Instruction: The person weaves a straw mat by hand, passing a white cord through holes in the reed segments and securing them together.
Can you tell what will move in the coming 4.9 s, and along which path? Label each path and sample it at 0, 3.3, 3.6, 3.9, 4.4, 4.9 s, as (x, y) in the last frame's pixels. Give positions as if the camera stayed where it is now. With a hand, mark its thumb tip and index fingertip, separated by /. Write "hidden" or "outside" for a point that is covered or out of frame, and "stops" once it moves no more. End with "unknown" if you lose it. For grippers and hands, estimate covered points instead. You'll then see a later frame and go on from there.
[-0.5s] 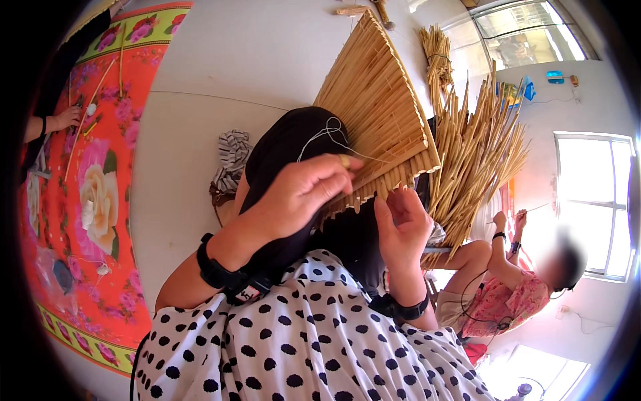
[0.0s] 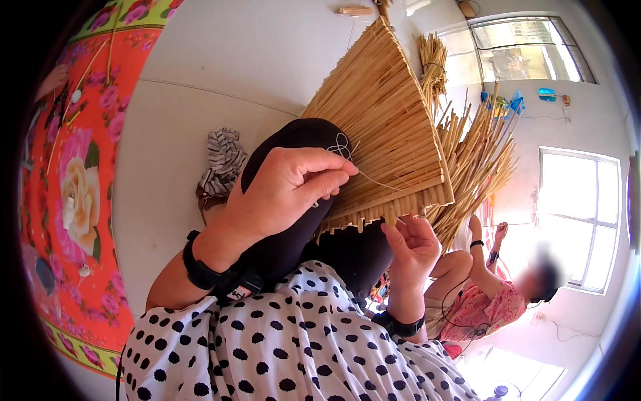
white cord with needle: (353, 165) hidden (333, 201) (362, 185) (371, 189) (378, 190)
right hand: (386, 227)/(399, 214) (360, 212)/(387, 192) (362, 209)/(386, 185) (371, 213)/(393, 194) (380, 210)/(392, 201) (377, 209)/(390, 205)

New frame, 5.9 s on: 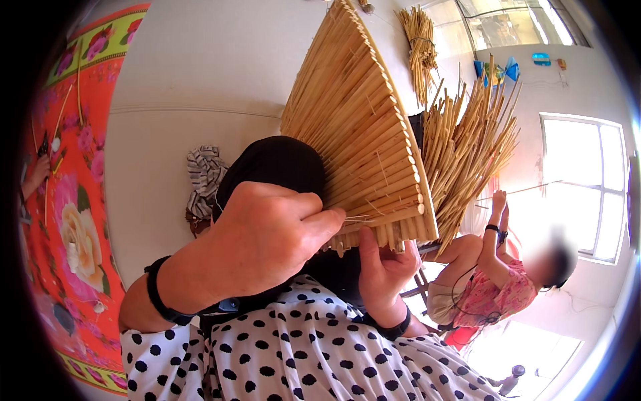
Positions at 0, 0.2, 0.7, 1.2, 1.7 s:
woven straw mat: (358, 135) (351, 137) (346, 131) (344, 125) (343, 121)
white cord with needle: (353, 219) (347, 216) (302, 214) hidden hidden
left hand: (312, 231)/(331, 216) (309, 227)/(331, 214) (282, 216)/(299, 208) (256, 234)/(259, 220) (248, 256)/(261, 229)
right hand: (357, 231)/(373, 219) (346, 241)/(363, 216) (311, 261)/(357, 198) (311, 267)/(354, 198) (316, 267)/(354, 209)

